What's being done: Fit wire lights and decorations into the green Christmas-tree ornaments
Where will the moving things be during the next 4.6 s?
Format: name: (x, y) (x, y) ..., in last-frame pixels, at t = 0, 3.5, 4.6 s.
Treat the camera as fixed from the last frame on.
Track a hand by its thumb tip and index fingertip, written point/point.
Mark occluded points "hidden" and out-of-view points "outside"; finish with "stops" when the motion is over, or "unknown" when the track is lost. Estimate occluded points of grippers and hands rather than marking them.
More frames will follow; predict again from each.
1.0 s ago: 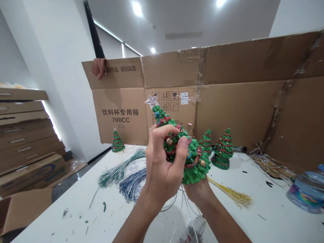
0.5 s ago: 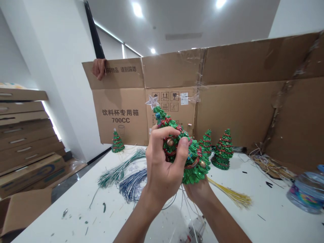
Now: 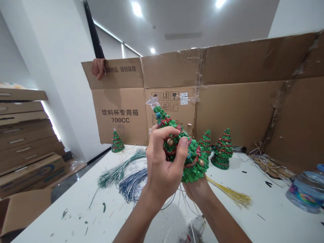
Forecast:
left hand: (183, 141)/(179, 135) (190, 146)/(165, 134) (186, 145)/(185, 140)

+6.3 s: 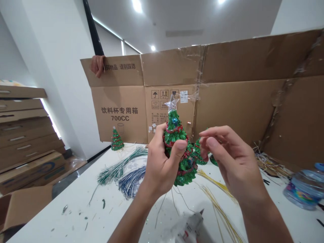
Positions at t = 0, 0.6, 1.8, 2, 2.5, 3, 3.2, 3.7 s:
left hand: (188, 140)/(180, 131) (181, 137)/(183, 135) (181, 138)/(183, 136) (180, 138)/(183, 136) (175, 136)/(177, 134) (175, 137)/(178, 134) (172, 135)/(176, 134) (172, 134)/(177, 138)
right hand: (207, 140)/(201, 137) (197, 147)/(193, 148) (195, 150)/(191, 152) (194, 150)/(190, 151) (188, 151)/(186, 149) (190, 151)/(185, 146) (189, 152)/(181, 147) (191, 149)/(183, 144)

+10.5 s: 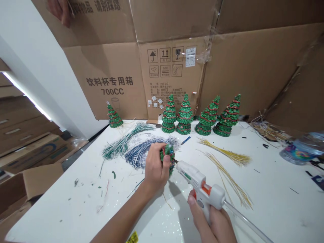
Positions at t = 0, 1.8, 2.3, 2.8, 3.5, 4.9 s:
green Christmas tree with star, baubles and red garland: (168, 159) (170, 162) (170, 162) (170, 161) (168, 162) (192, 115)
white hot glue gun with orange trigger: hidden hidden hidden (201, 186) (216, 187) (195, 189)
left hand: (166, 154)/(168, 148) (167, 153)/(169, 148) (167, 152)/(169, 148) (163, 148)/(166, 149) (157, 142)/(163, 149) (185, 75)/(184, 102)

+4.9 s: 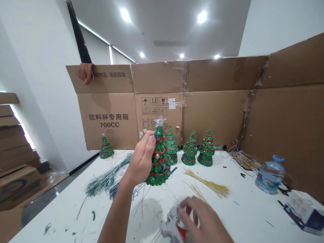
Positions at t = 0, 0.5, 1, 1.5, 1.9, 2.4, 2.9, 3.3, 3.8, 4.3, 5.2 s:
left hand: (153, 136)/(157, 147) (151, 137)/(157, 143) (155, 139)/(161, 143) (158, 139)/(162, 143) (156, 138)/(160, 145) (151, 136)/(158, 143) (151, 135)/(158, 144) (150, 134)/(156, 146) (153, 135)/(158, 144) (152, 134)/(158, 145) (156, 137)/(160, 144)
right hand: (179, 208)/(179, 216) (164, 156)/(164, 157) (172, 156)/(167, 158) (174, 155)/(171, 159) (172, 155)/(168, 159) (172, 153)/(168, 156) (172, 153)/(168, 155) (170, 150)/(167, 156) (173, 149)/(170, 154) (172, 151)/(171, 154) (172, 153)/(170, 156)

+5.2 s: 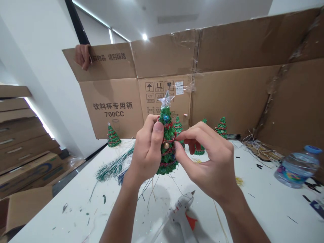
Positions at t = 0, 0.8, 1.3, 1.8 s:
right hand: (182, 142)/(179, 146) (180, 140)/(179, 146) (179, 139)/(180, 142) (182, 133)/(185, 137)

